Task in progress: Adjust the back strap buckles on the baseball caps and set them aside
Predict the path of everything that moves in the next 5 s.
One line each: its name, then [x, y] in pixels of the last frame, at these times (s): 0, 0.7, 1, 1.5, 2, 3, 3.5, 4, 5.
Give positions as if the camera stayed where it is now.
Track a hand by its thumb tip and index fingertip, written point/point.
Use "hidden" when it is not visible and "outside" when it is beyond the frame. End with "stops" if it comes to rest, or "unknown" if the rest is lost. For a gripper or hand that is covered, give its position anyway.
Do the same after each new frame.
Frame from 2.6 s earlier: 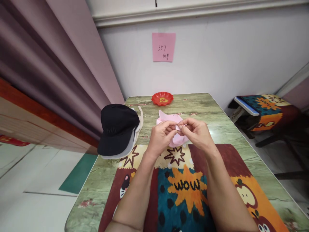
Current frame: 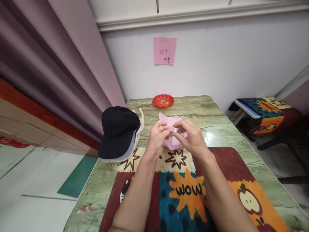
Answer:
left hand: [173, 131]/[166, 125] [171, 127]/[167, 129] [166, 126]/[165, 122] [168, 129]/[166, 129] [173, 131]/[170, 131] [176, 133]/[176, 128] [177, 134]/[176, 128] [176, 134]/[177, 129] [168, 130]/[167, 128]
right hand: [174, 132]/[174, 129] [175, 133]/[174, 128] [176, 132]/[173, 128] [182, 127]/[179, 125] [179, 128]/[179, 135] [178, 129]/[177, 132] [178, 129]/[178, 133] [177, 129]/[176, 134] [173, 132]/[172, 126]

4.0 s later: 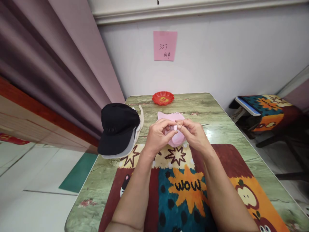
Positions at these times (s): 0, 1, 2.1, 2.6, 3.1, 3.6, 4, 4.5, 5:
left hand: [176, 131]/[177, 126] [168, 127]/[167, 125] [170, 128]/[172, 127] [172, 130]/[171, 130] [171, 128]/[170, 128] [168, 124]/[169, 121] [170, 128]/[170, 132] [161, 139]/[161, 130] [156, 135]/[154, 134]
right hand: [177, 126]/[176, 131] [173, 129]/[172, 123] [174, 131]/[174, 122] [173, 129]/[173, 131] [175, 126]/[175, 130] [183, 124]/[180, 124] [176, 128]/[176, 131] [191, 133]/[182, 120] [190, 131]/[186, 129]

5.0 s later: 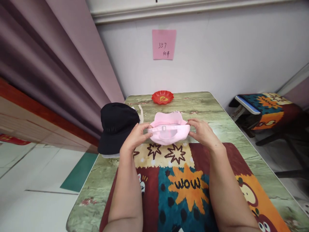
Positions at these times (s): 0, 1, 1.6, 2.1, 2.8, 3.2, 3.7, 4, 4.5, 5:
pink baseball cap: [169, 128] [174, 138] [178, 135] [191, 133] [165, 112] [168, 109] [161, 104] [190, 102] [211, 120] [213, 121]
left hand: [155, 134]/[153, 133] [150, 118]/[160, 114] [154, 117]/[168, 113] [168, 121]/[173, 120] [149, 116]/[151, 113] [167, 122]/[165, 117] [164, 119]/[162, 116] [163, 119]/[161, 118] [156, 115]/[155, 114] [123, 120]/[120, 117]
right hand: [189, 130]/[186, 128] [205, 114]/[189, 112] [209, 115]/[193, 109] [222, 112]/[203, 108] [184, 123]/[183, 118] [185, 120]/[186, 115] [178, 119]/[179, 116] [211, 116]/[211, 113] [224, 133]/[225, 130] [220, 138]/[224, 138]

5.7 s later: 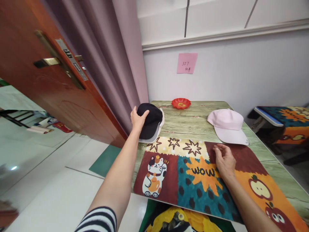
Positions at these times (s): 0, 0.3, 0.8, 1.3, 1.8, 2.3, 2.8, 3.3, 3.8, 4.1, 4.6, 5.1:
black baseball cap: [150, 120] [149, 120] [150, 119] [146, 109] [175, 131] [185, 150] [194, 168] [195, 115] [192, 131] [194, 131] [193, 133] [196, 135]
left hand: [148, 111]/[137, 106] [149, 110]/[138, 103] [147, 110]/[141, 105] [141, 99]/[132, 91] [167, 137]/[158, 121] [183, 175]/[173, 160] [193, 167]/[187, 167] [185, 101]/[183, 99] [184, 125]/[183, 125] [185, 122]/[186, 121] [188, 122]/[188, 121] [197, 127]/[198, 120]
right hand: [216, 147]/[218, 145] [215, 148]/[217, 146] [214, 148]/[216, 146] [203, 144]/[206, 143] [194, 111]/[191, 110] [205, 126]/[202, 127] [206, 138]/[205, 141] [236, 83]/[234, 85] [220, 117]/[218, 119] [213, 114]/[213, 117] [200, 117]/[199, 122] [198, 118]/[199, 125]

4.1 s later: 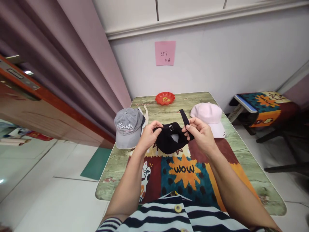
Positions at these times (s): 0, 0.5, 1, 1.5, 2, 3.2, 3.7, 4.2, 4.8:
left hand: [161, 130]/[162, 129] [164, 131]/[164, 129] [173, 135]/[173, 129] [173, 135]/[172, 131] [170, 134]/[170, 130] [168, 130]/[167, 124] [167, 130]/[166, 124] stops
right hand: [185, 124]/[186, 125] [174, 127]/[174, 130] [172, 128]/[175, 133] [170, 129]/[173, 134] [169, 129]/[172, 133] [176, 121]/[174, 123] [173, 127]/[172, 129] [171, 127]/[173, 131] [169, 129]/[172, 132]

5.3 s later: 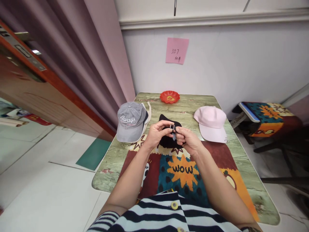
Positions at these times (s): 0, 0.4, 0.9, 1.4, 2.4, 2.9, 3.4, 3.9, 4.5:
left hand: [173, 130]/[173, 124] [173, 131]/[173, 125] [173, 132]/[173, 126] [174, 132]/[173, 127] [177, 135]/[177, 130] [176, 133]/[175, 129] stops
right hand: [175, 128]/[177, 133] [174, 128]/[174, 133] [177, 127]/[173, 125] [176, 128]/[171, 125] [181, 123]/[180, 121] [179, 127]/[178, 128] [179, 127]/[178, 127] [179, 129]/[177, 130] [176, 129]/[175, 126]

